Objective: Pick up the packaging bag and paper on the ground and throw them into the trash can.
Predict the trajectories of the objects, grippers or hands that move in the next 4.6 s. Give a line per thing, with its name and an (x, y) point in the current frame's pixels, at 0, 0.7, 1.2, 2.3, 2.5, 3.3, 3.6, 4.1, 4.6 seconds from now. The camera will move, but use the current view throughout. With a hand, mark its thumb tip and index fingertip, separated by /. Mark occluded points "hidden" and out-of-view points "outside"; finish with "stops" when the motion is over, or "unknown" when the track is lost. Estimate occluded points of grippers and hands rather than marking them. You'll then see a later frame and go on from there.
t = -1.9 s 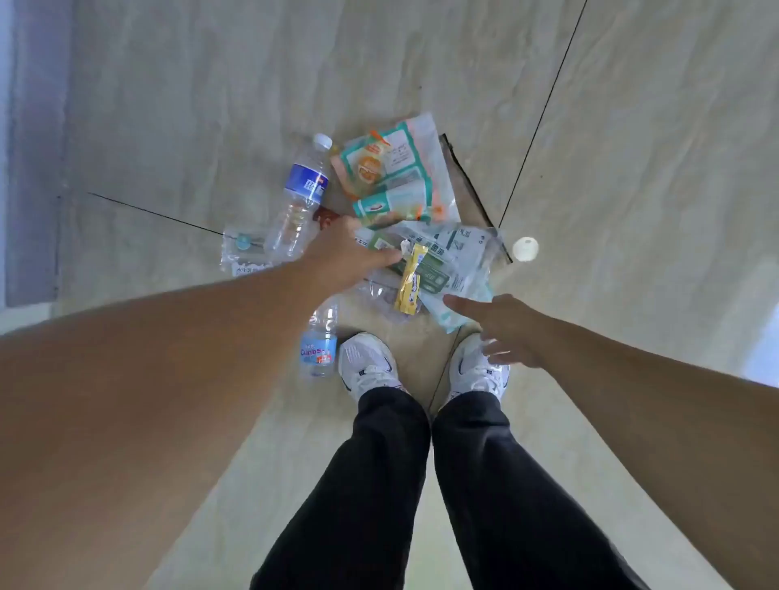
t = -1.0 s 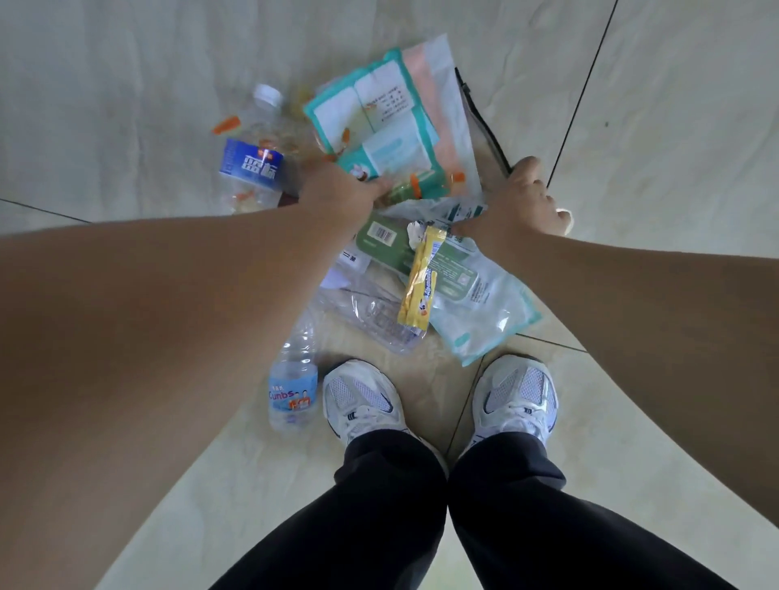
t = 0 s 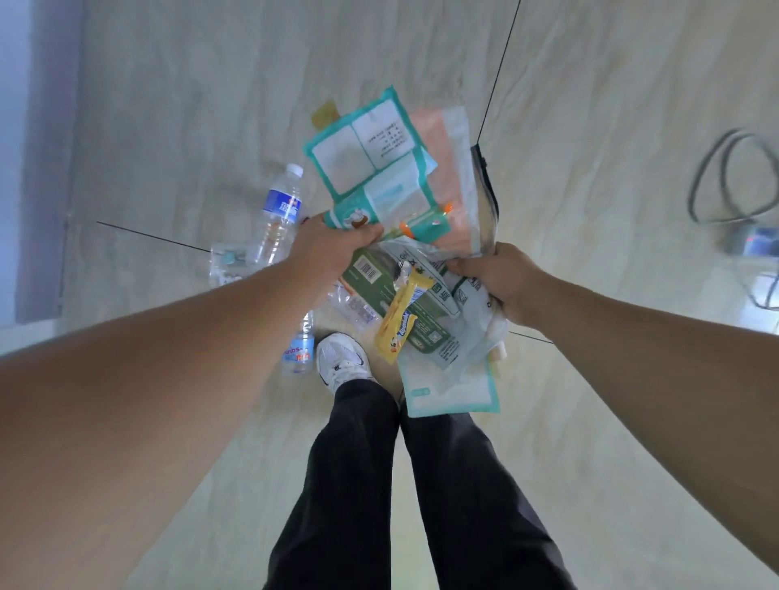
bundle of packaging bags and paper: (411, 255) hidden hidden hidden hidden hidden hidden outside outside

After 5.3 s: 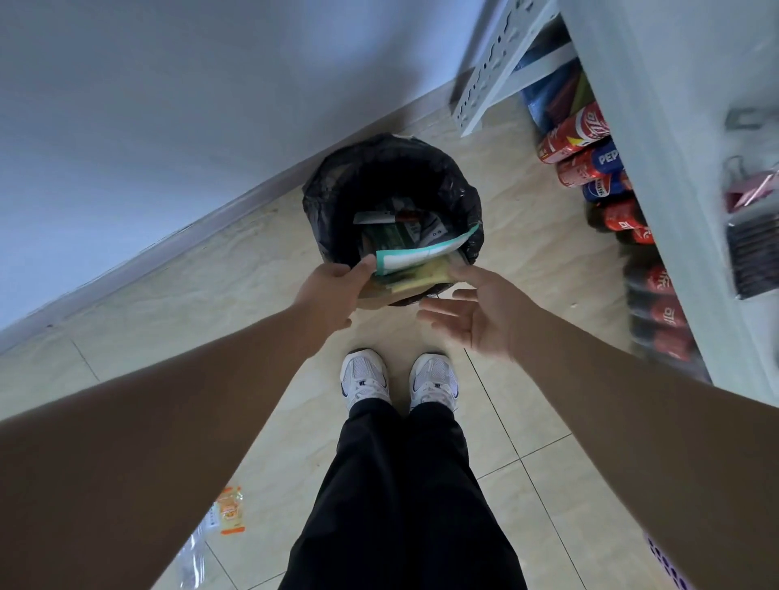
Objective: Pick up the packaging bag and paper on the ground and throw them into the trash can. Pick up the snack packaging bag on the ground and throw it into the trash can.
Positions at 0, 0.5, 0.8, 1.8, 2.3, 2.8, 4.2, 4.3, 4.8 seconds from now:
bundle of packaging bags and paper: (414, 253) (421, 254) (425, 254) (406, 255) (400, 256) (380, 277) stops
left hand: (370, 252)/(364, 280) (363, 229)/(376, 276) (388, 208)/(386, 275) (387, 278)/(383, 268) (371, 282)/(349, 280) (236, 408)/(181, 361) outside outside outside
right hand: (444, 277)/(447, 296) (481, 242)/(470, 275) (464, 209)/(472, 257) (433, 275)/(423, 280) (425, 268)/(454, 260) (302, 391)/(330, 298) outside outside (102, 540)/(104, 503)

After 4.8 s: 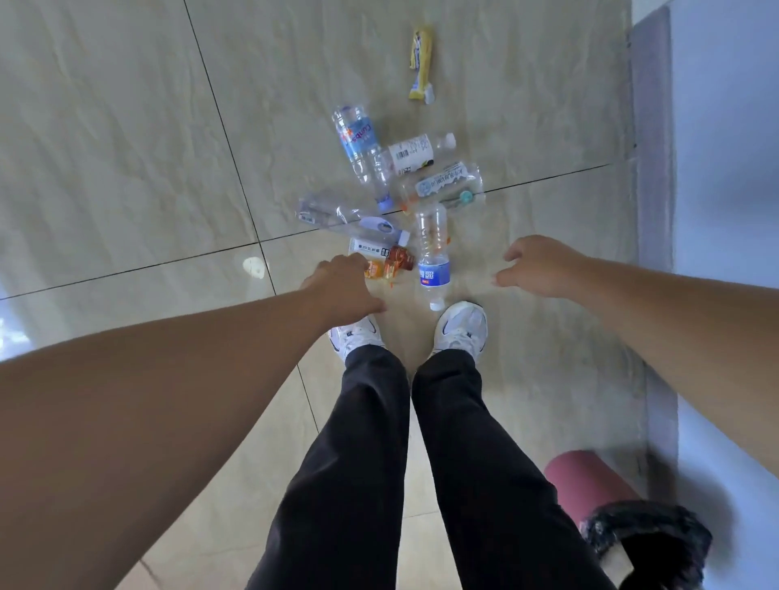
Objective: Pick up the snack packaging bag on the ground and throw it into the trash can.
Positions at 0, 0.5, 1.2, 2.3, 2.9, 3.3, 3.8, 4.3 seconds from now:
orange and brown snack wrappers: (382, 259) (382, 259) (383, 259) (372, 223) (461, 194) (466, 196) (432, 164) (332, 46)
clear and orange snack wrappers: (443, 185) (443, 185) (454, 187) (474, 204) (488, 225) (505, 227) (486, 196) (399, 72)
left hand: (386, 305)/(364, 267) (382, 292)/(373, 245) (387, 275)/(369, 240) (377, 242)/(368, 248) (482, 203)/(471, 209) (494, 209)/(482, 204) (468, 183)/(457, 171) (374, 50)/(359, 58)
right hand: (492, 280)/(509, 263) (462, 228)/(464, 212) (435, 240)/(454, 183) (482, 224)/(468, 216) (491, 239)/(489, 231) (511, 246)/(500, 228) (499, 217)/(491, 194) outside/(490, 2)

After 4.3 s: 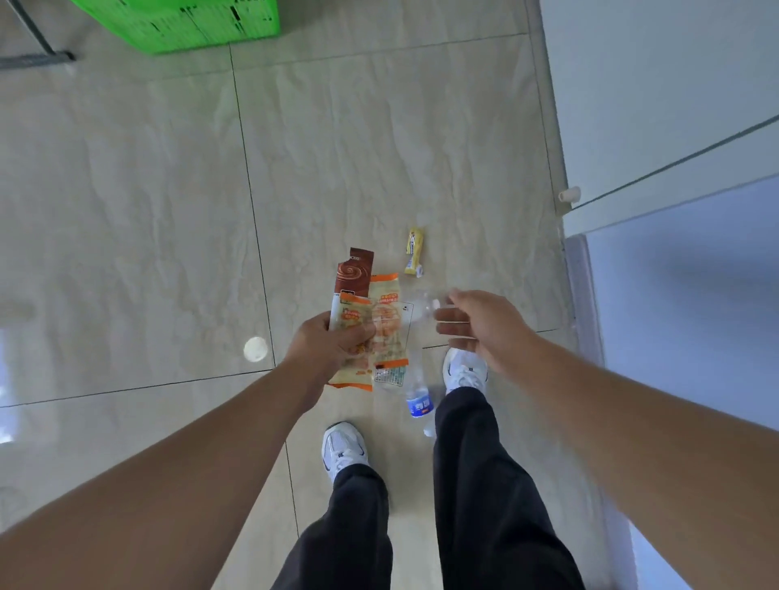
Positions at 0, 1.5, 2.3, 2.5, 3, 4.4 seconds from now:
yellow snack wrapper: (414, 251) (420, 257) (428, 281) (438, 295) (534, 447) hidden
orange and brown snack wrappers: (352, 320) (363, 288) (359, 275) (364, 273) (450, 380) outside
clear and orange snack wrappers: (389, 328) (384, 290) (390, 278) (397, 281) (479, 414) outside
left hand: (375, 329)/(367, 324) (377, 293)/(371, 293) (378, 286)/(370, 282) (384, 287)/(375, 280) (457, 400)/(454, 386) outside
right hand: (450, 292)/(442, 302) (416, 252)/(430, 255) (434, 277)/(429, 289) (443, 294)/(441, 299) (539, 453)/(538, 461) outside

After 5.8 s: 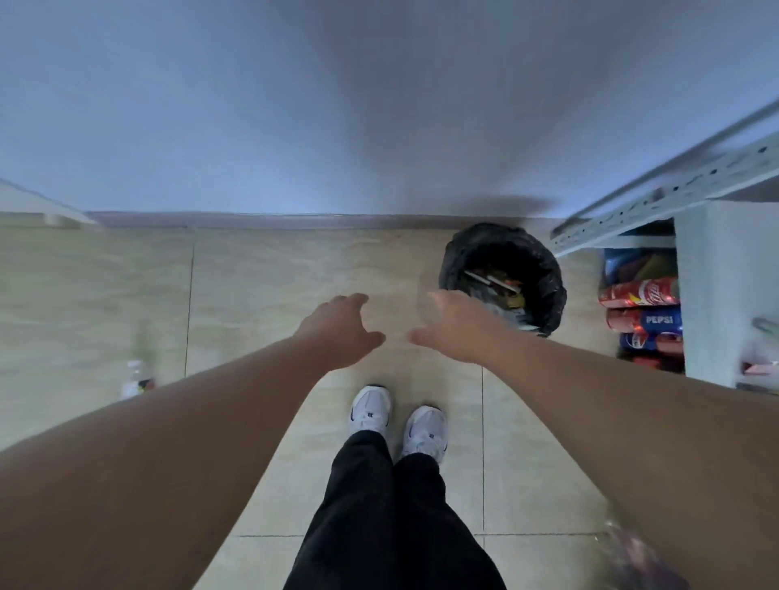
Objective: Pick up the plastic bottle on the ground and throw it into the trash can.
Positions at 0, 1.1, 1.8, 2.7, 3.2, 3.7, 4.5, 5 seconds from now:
bottle with dark blue label and white cap: (219, 385) (219, 385) (219, 385) (214, 389) (170, 392) (67, 383) (162, 319) (391, 319)
clear bottle with pale purple label: (131, 465) (131, 465) (131, 465) (148, 470) (132, 478) (7, 456) (120, 363) (332, 332)
left hand: (382, 335)/(362, 294) (106, 527)/(97, 519) (143, 449)/(133, 467) (197, 430)/(179, 433) (165, 450)/(161, 452) (61, 456)/(36, 448) (98, 410)/(95, 390) (320, 373)/(302, 341)
right hand: (403, 333)/(430, 296) (84, 460)/(120, 408) (132, 422)/(153, 388) (223, 405)/(225, 380) (175, 412)/(185, 385) (59, 404)/(91, 372) (145, 336)/(178, 346) (382, 328)/(392, 338)

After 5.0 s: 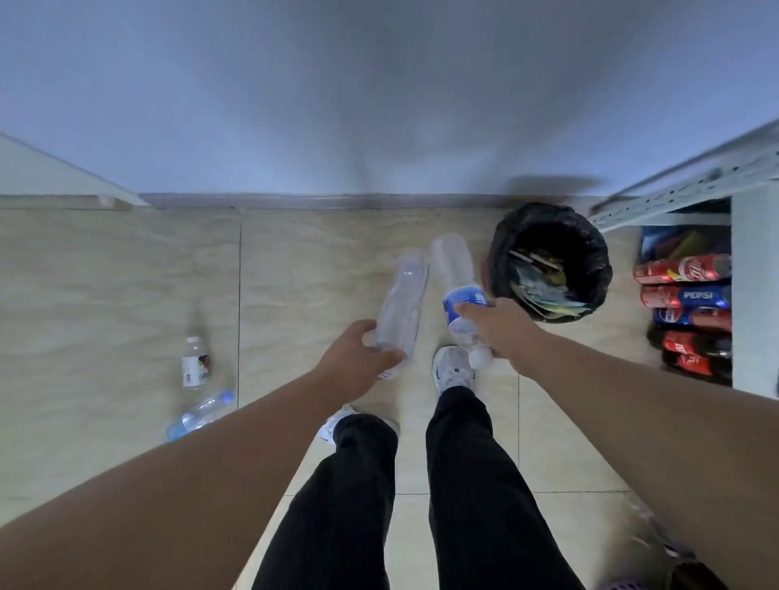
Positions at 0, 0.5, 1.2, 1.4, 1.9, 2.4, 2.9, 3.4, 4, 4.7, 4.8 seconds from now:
bottle with dark blue label and white cap: (461, 298) (602, 315) (575, 263) (575, 263) hidden hidden hidden hidden hidden hidden hidden
clear bottle with pale purple label: (400, 311) (528, 304) (528, 267) (528, 267) hidden hidden hidden hidden hidden hidden hidden
bottle with light blue label and blue cap: (201, 415) (201, 415) (201, 415) (201, 415) (201, 415) (201, 415) (201, 415) (201, 415) (203, 415) (111, 425) (94, 431)
small bottle with white label: (195, 364) (195, 364) (195, 364) (195, 364) (195, 364) (195, 364) (195, 364) (195, 364) (214, 376) (138, 386) (130, 382)
left hand: (403, 349)/(376, 321) (553, 330)/(515, 303) (544, 290)/(510, 274) (516, 285)/(484, 267) (320, 358)/(294, 345) (159, 517)/(154, 506) (83, 529)/(100, 529) (142, 444)/(146, 464) (194, 406)/(206, 412) (79, 429)/(105, 442) (60, 437)/(89, 450)
right hand: (455, 306)/(461, 316) (599, 313)/(593, 335) (585, 292)/(597, 314) (550, 288)/(558, 288) (372, 314)/(385, 275) (179, 449)/(200, 389) (70, 475)/(103, 413) (144, 414)/(147, 383) (217, 377)/(205, 368) (111, 403)/(133, 380) (98, 397)/(124, 377)

